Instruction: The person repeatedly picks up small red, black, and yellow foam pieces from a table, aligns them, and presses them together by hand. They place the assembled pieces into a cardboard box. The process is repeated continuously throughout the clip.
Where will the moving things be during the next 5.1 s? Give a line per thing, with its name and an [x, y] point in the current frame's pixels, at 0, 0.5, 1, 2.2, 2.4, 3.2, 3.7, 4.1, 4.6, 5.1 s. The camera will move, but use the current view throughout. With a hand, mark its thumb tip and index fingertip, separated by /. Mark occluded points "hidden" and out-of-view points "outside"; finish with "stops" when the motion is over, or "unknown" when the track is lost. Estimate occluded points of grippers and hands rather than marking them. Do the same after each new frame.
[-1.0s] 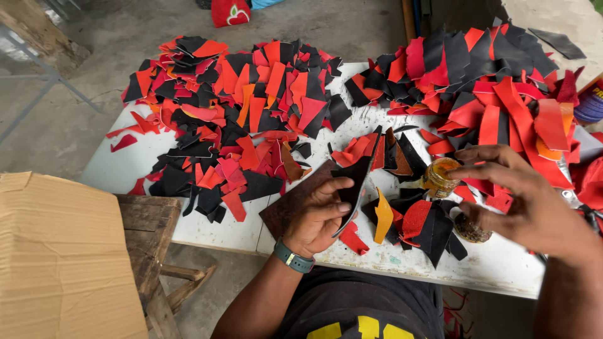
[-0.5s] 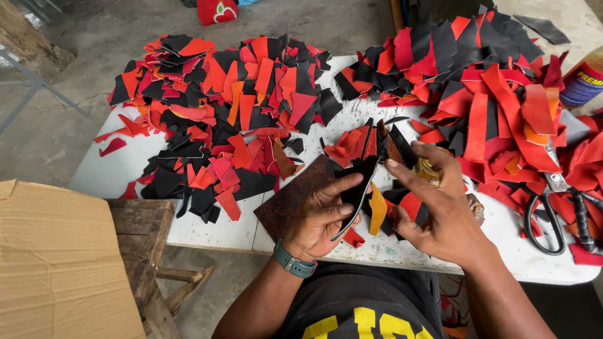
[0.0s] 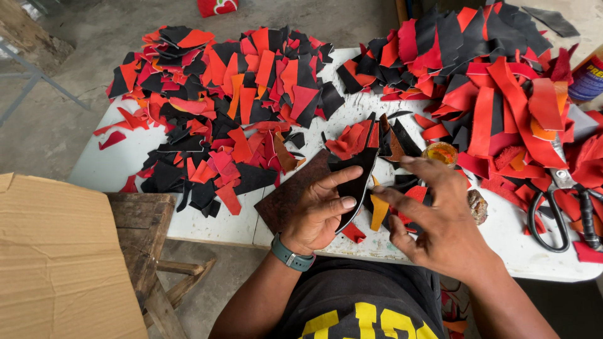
triangular black foam piece: [355, 182] [353, 183] [348, 181] [344, 172] [343, 168] [325, 156] [341, 164] [340, 162] [349, 181] [354, 194]
left hand: [351, 205]/[361, 171] [349, 204]/[357, 171] [347, 206]/[353, 174] [355, 210]/[355, 179] [358, 207]/[356, 173] [348, 197]/[336, 151] [354, 213]/[353, 159] [350, 211]/[348, 160] [350, 215]/[356, 171] [351, 228]/[358, 179]
right hand: [393, 219]/[380, 186] [384, 225]/[366, 191] [390, 218]/[383, 180] [408, 249]/[388, 180] [392, 258]/[366, 185] [381, 248]/[370, 213] [383, 224]/[370, 203] [381, 252]/[369, 233] [383, 242]/[366, 217] [384, 229]/[369, 199]

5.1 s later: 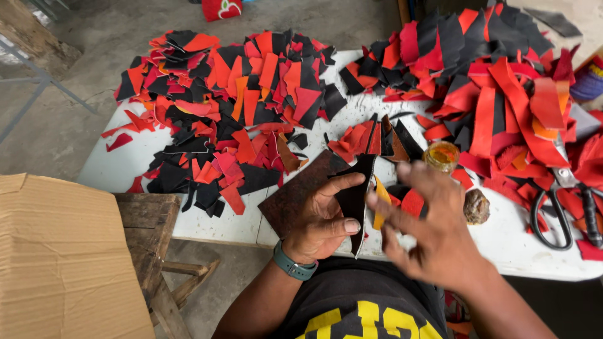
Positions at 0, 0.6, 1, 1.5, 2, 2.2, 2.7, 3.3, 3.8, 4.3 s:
triangular black foam piece: [356, 193] [310, 180] [306, 144] [399, 98] [399, 141] stops
long black foam piece: [259, 178] [259, 178] [259, 178] [259, 178] [259, 178] [259, 178] [265, 177] [346, 179] [344, 201] [310, 201]
left hand: [353, 227]/[360, 179] [308, 175]/[305, 161] [299, 144]/[293, 142] [396, 101]/[392, 98] [362, 132]/[368, 121] [258, 121]/[254, 109] [265, 180]/[266, 166] [335, 174]/[346, 171] [343, 174]/[346, 170] [302, 185]/[300, 176]
right hand: [385, 228]/[371, 198] [491, 202]/[524, 165] [495, 209]/[528, 172] [498, 213]/[529, 177] [495, 216]/[519, 181] [472, 215]/[495, 179] [447, 211]/[472, 169] [343, 209]/[378, 145] [362, 209]/[373, 154] [332, 205]/[328, 166]

